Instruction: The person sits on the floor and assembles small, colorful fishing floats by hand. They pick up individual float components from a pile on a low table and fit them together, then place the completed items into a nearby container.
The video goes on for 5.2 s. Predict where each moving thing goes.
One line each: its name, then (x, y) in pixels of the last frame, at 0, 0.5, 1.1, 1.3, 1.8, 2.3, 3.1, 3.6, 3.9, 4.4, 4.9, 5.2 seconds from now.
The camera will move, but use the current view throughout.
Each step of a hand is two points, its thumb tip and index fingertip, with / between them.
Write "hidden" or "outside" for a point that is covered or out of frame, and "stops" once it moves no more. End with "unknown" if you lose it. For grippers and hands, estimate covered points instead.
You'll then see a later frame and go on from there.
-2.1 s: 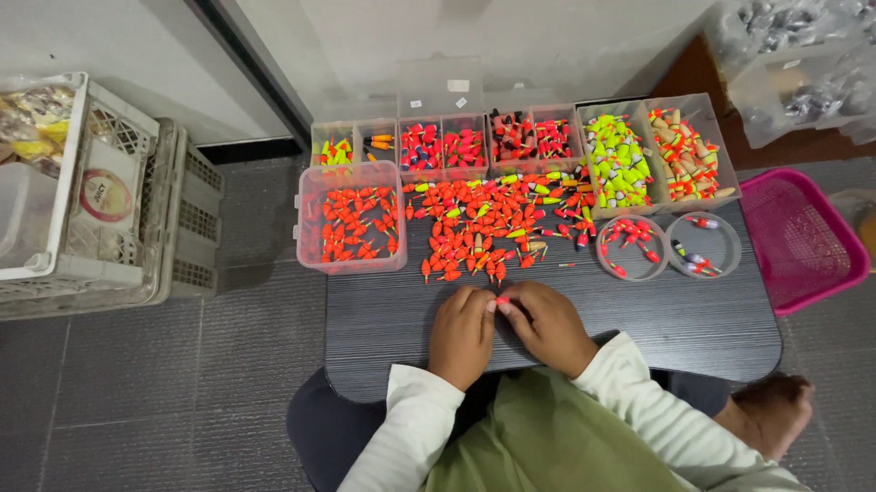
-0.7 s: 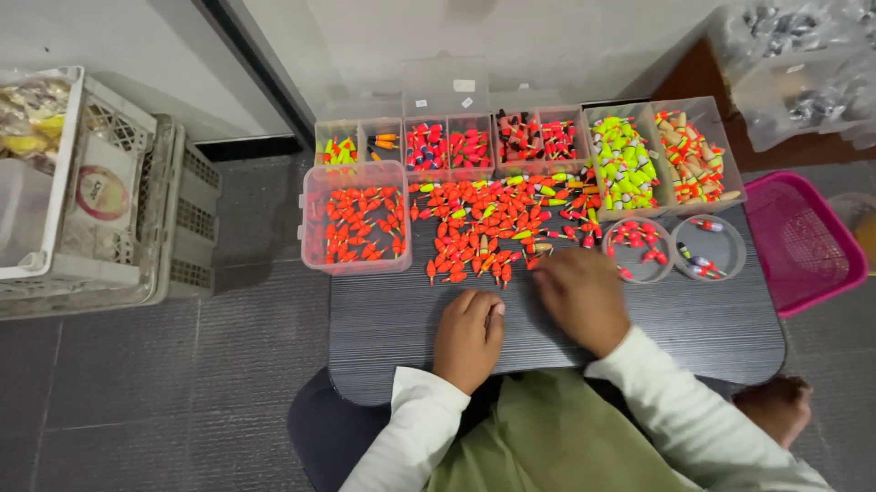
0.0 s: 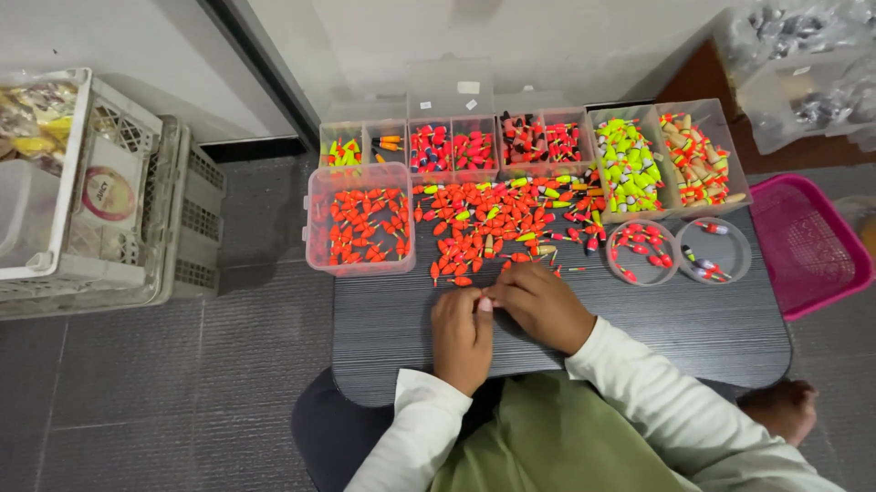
orange float with black tip: hidden (495, 296) (489, 299) (485, 297) (488, 297) (489, 296) (487, 297) (486, 295) (472, 270) (390, 135) stops
left hand: (485, 301)/(487, 299) (479, 299)/(485, 306) (473, 298)/(481, 306) (465, 297)/(475, 305) (470, 297)/(480, 307) (471, 296)/(481, 305) (468, 295)/(478, 306) (468, 296)/(478, 306) (458, 273)/(457, 282) (391, 146)/(374, 156) (463, 289)/(464, 288) (484, 308)/(482, 280)
right hand: (491, 299)/(490, 293) (493, 304)/(493, 278) (500, 303)/(501, 295) (501, 300)/(496, 284) (502, 296)/(502, 290) (502, 298)/(500, 284) (500, 300)/(497, 283) (500, 295)/(498, 286) (531, 290)/(521, 273) (589, 253)/(593, 243) (573, 188)/(576, 198) (517, 260)/(522, 258)

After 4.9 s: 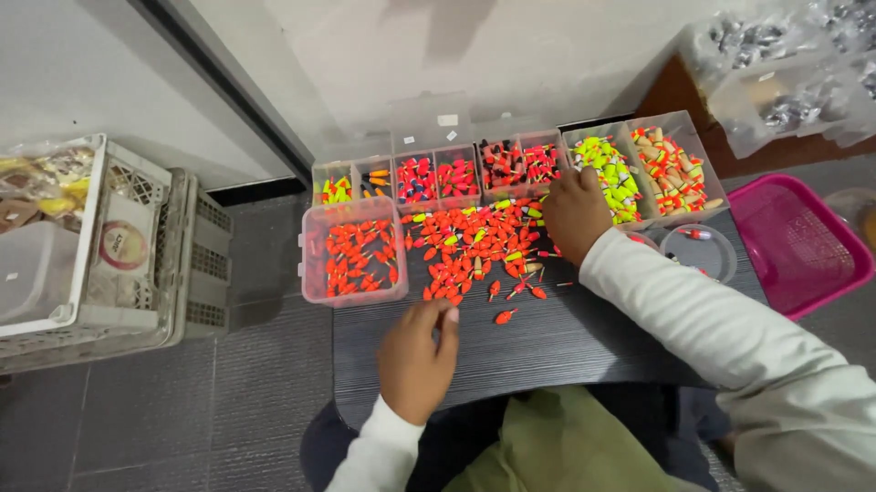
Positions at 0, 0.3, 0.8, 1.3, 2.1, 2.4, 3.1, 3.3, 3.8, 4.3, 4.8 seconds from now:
orange float with black tip: hidden hidden (495, 328) (494, 330) (492, 329) (490, 328) (493, 331) (488, 328) (489, 329) (487, 324) (360, 184)
left hand: (452, 315)/(454, 314) (475, 332)/(472, 304) (482, 331)/(486, 332) (481, 328)/(485, 330) (475, 326)/(483, 330) (476, 328)/(481, 334) (480, 329)/(483, 334) (470, 324)/(478, 331) (471, 324)/(480, 332) (471, 321)/(479, 333) (347, 185)/(339, 200)
right hand: (558, 207)/(562, 216) (505, 282)/(509, 280) (508, 329)/(510, 323) (499, 330)/(504, 326) (499, 331)/(499, 320) (501, 331)/(504, 325) (504, 326)/(505, 326) (496, 336)/(498, 325) (498, 334)/(501, 327) (501, 333)/(502, 315) (551, 308)/(549, 295)

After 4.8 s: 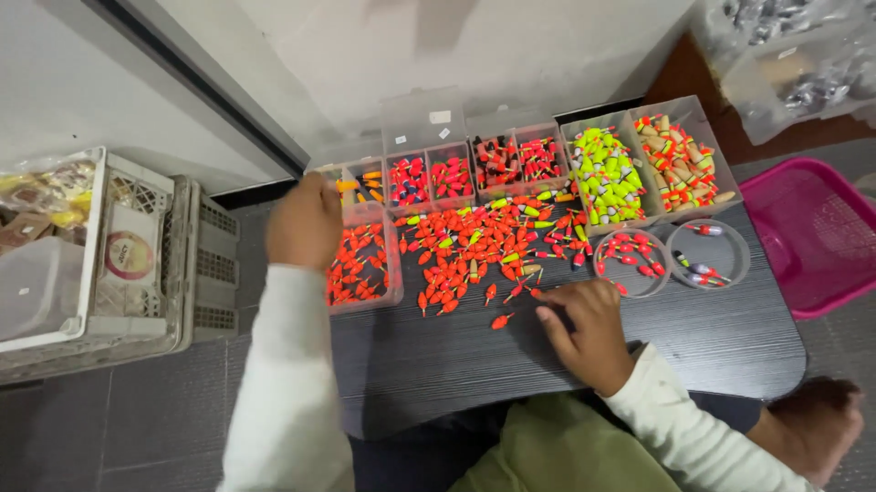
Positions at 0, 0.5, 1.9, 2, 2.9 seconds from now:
orange float with black tip: (346, 186) (368, 184) stops
left hand: (330, 189)/(324, 205) (355, 186)/(348, 197) (483, 341)/(485, 349) (483, 343)/(486, 350) (479, 334)/(484, 347)
right hand: (541, 312)/(540, 298) (558, 198)/(562, 198) (502, 346)/(516, 346) (501, 344)/(505, 339) (508, 337)/(504, 324)

